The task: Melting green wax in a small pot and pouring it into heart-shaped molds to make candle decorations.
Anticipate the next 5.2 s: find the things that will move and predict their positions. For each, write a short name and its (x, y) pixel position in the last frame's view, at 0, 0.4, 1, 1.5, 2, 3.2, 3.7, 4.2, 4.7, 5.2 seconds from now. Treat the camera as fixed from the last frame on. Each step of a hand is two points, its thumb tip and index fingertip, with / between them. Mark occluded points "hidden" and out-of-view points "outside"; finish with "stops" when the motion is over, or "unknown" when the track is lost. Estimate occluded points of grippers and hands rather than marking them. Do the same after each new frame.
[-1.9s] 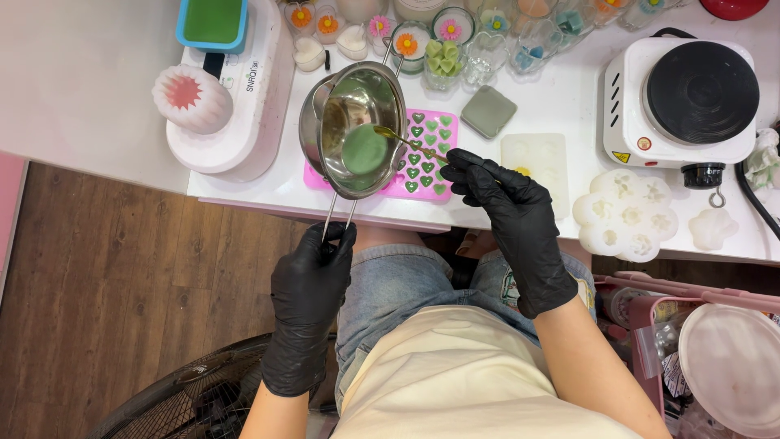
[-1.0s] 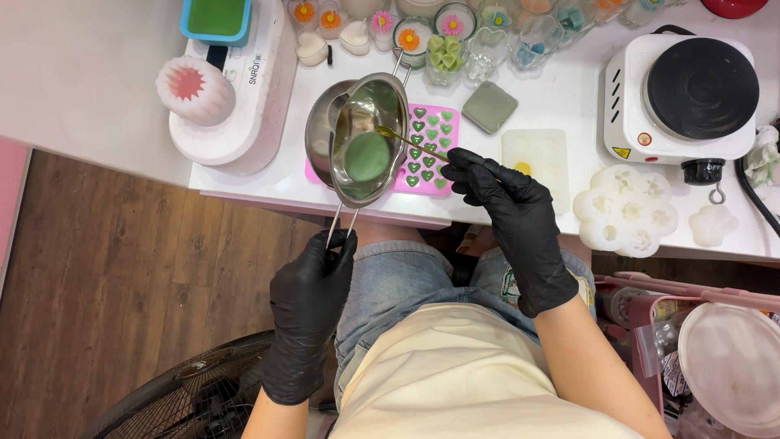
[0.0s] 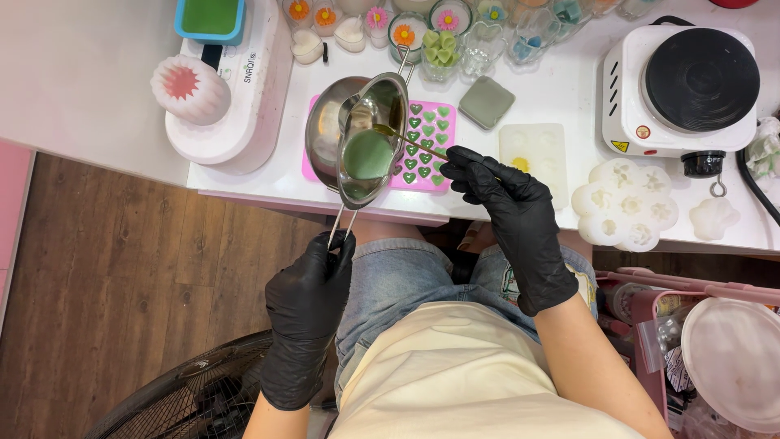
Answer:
steel melting pot with wire handle: (358, 137) (358, 135) (349, 135) (349, 134) (335, 137) stops
long gold spoon: (433, 152) (432, 152) (432, 153) (430, 154) (429, 155) (415, 161) stops
left hand: (348, 246)/(338, 235) (349, 247)/(339, 233) (349, 242)/(343, 238) (349, 244)/(345, 239) (339, 248)/(332, 243) (332, 254)/(323, 241) stops
right hand: (475, 170)/(458, 152) (475, 169)/(458, 152) (474, 170)/(457, 153) (473, 170)/(456, 152) (471, 172)/(454, 154) (458, 177)/(442, 159) stops

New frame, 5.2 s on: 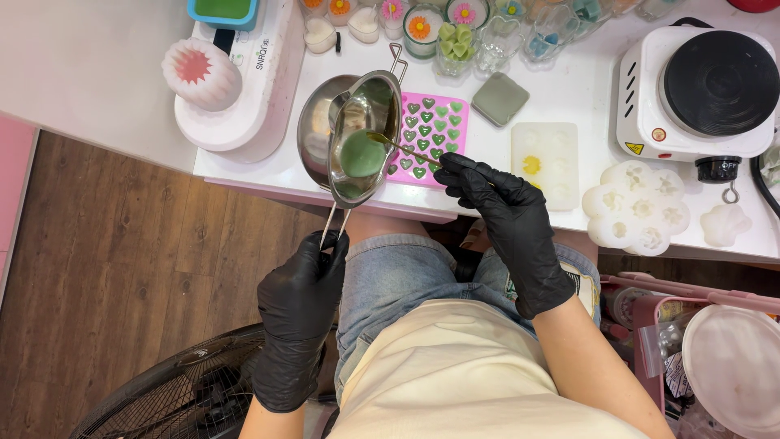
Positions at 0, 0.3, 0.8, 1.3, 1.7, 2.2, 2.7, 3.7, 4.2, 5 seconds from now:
steel melting pot with wire handle: (351, 135) (351, 136) (351, 136) (349, 134) (340, 134) (330, 128) (340, 116) (354, 112) stops
left hand: (341, 248)/(332, 233) (341, 249)/(331, 234) (342, 248)/(333, 235) (341, 246)/(331, 233) (339, 246)/(333, 236) (337, 239)/(332, 237) (344, 223)/(340, 222) (347, 224)/(335, 208) stops

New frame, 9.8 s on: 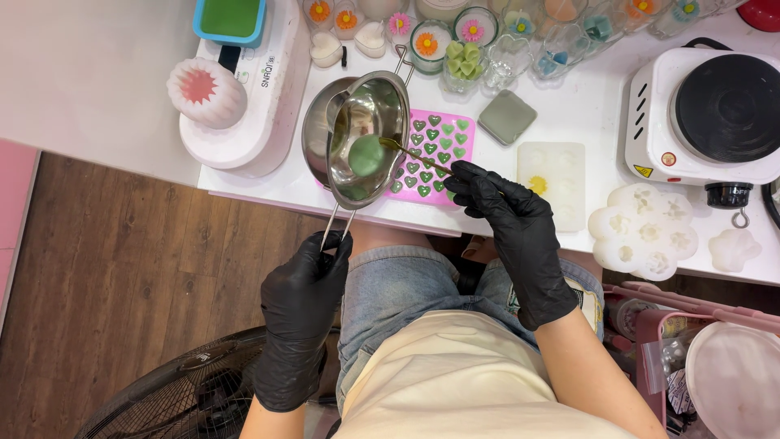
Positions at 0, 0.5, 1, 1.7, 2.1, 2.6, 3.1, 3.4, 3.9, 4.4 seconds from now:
steel melting pot with wire handle: (357, 138) (359, 138) (357, 121) (366, 115) (369, 113) (372, 112) (356, 109) (347, 106) (342, 102) (341, 102)
long gold spoon: (439, 166) (439, 164) (445, 159) (446, 159) (446, 158) (447, 158) (447, 157) (455, 139) (471, 111) (463, 109)
left hand: (347, 250)/(336, 232) (346, 249)/(338, 232) (349, 234)/(340, 217) (354, 224)/(343, 209) (352, 223)/(344, 209) (354, 223)/(343, 208) (349, 223)/(339, 208) (350, 219)/(344, 210) (350, 209)/(347, 210) (353, 215)/(351, 214)
right hand: (480, 184)/(463, 168) (482, 183)/(465, 166) (486, 180)/(468, 162) (485, 181)/(467, 164) (486, 181)/(469, 162) (488, 180)/(470, 162) (488, 180)/(469, 162) (501, 161)/(481, 141) (526, 121)/(506, 105) (517, 102)/(500, 93)

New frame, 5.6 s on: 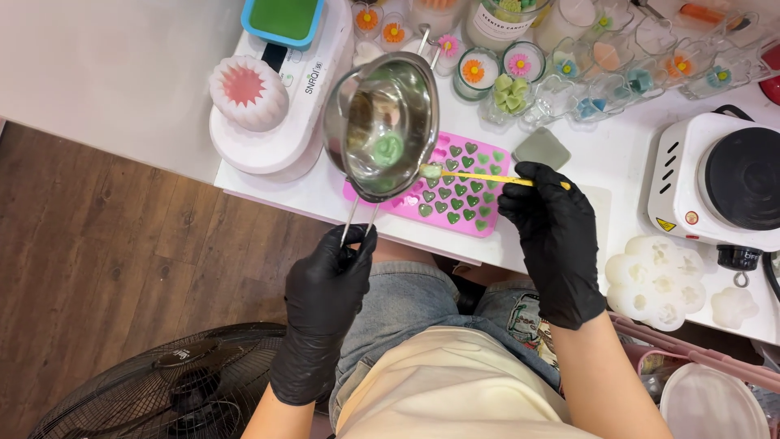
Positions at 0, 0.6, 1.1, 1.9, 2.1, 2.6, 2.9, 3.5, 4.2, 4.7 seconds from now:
steel melting pot with wire handle: (381, 126) (364, 119) (367, 121) (379, 124) (391, 125) (388, 130) (374, 127) (371, 126) (395, 113) (414, 113)
long gold spoon: (494, 178) (502, 188) (500, 194) (483, 160) (470, 156) (470, 179) (492, 200) (495, 207) (481, 159) (484, 160)
left hand: (376, 245)/(372, 231) (361, 240)/(358, 229) (364, 240)/(361, 230) (373, 244)/(370, 233) (377, 246)/(371, 230) (376, 247)/(373, 233) (368, 243)/(364, 230) (366, 242)/(360, 229) (382, 228)/(380, 218) (389, 220)/(381, 209)
right hand: (544, 180)/(524, 169) (552, 193)/(533, 184) (549, 198)/(532, 190) (534, 171)/(521, 156) (517, 162)/(502, 150) (522, 183)/(501, 173) (541, 205)/(521, 195) (541, 213)/(530, 202) (526, 182)/(521, 163) (517, 189)/(509, 166)

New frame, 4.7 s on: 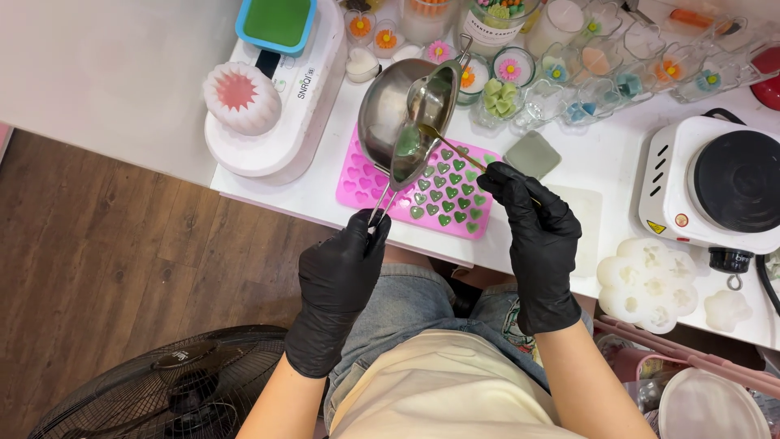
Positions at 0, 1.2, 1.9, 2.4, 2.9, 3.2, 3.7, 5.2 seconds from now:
steel melting pot with wire handle: (407, 119) (422, 112) (429, 113) (430, 113) (417, 116) (427, 113) (432, 113) (437, 114)

